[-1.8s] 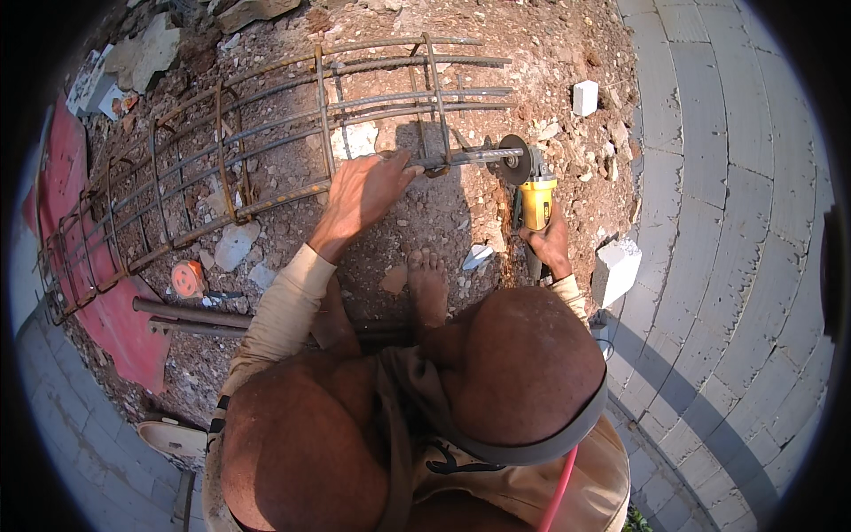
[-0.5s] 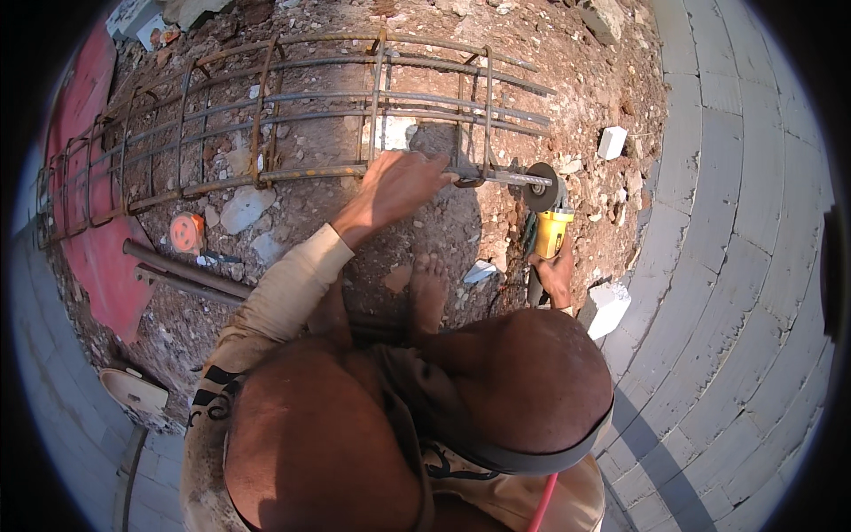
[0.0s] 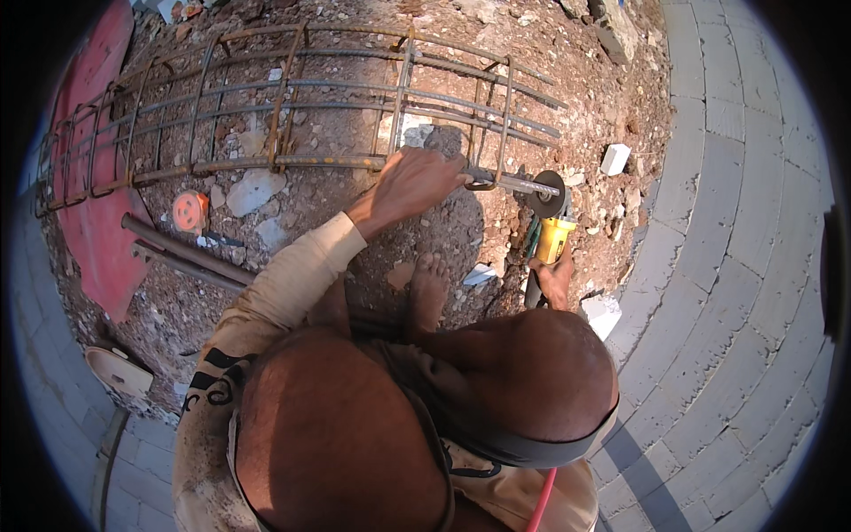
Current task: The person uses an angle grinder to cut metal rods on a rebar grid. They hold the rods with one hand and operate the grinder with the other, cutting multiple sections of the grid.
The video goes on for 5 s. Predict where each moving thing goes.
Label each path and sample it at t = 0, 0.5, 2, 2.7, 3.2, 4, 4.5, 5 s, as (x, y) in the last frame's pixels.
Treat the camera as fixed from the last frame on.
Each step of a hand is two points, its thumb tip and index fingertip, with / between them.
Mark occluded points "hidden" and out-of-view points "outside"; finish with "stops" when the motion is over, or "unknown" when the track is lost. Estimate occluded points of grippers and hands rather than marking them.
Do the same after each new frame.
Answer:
yellow angle grinder: (553, 233) (552, 235) (548, 240) (547, 190) stops
left hand: (463, 181)/(452, 173) (464, 182)/(447, 173) (463, 178)/(450, 165) (451, 179)/(436, 165) (449, 176)/(434, 162) (456, 179)/(440, 166) (459, 177)/(442, 166) (459, 177)/(447, 162)
right hand: (532, 261)/(553, 238) (532, 262)/(551, 241) (530, 265)/(551, 241) (528, 218)/(555, 192) (524, 211)/(551, 189) (530, 212)/(553, 184) stops

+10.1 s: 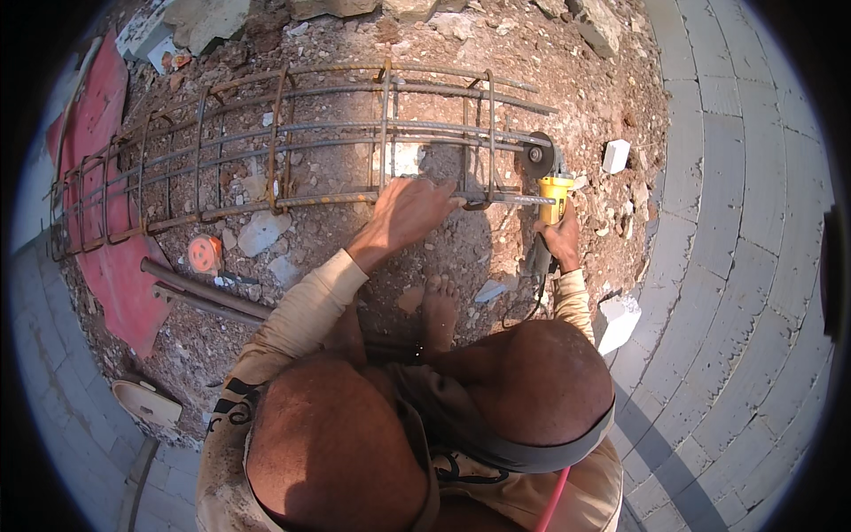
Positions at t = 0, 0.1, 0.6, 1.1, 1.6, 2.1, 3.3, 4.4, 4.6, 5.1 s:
yellow angle grinder: (555, 193) (555, 193) (555, 192) (553, 191) (554, 192) (553, 193) (567, 181) (548, 149) stops
right hand: (538, 224)/(556, 195) (538, 223)/(556, 195) (539, 223)/(557, 194) (538, 222)/(558, 192) (539, 221)/(558, 194) (538, 223)/(558, 194) (550, 210)/(568, 183) (530, 179)/(557, 148) stops

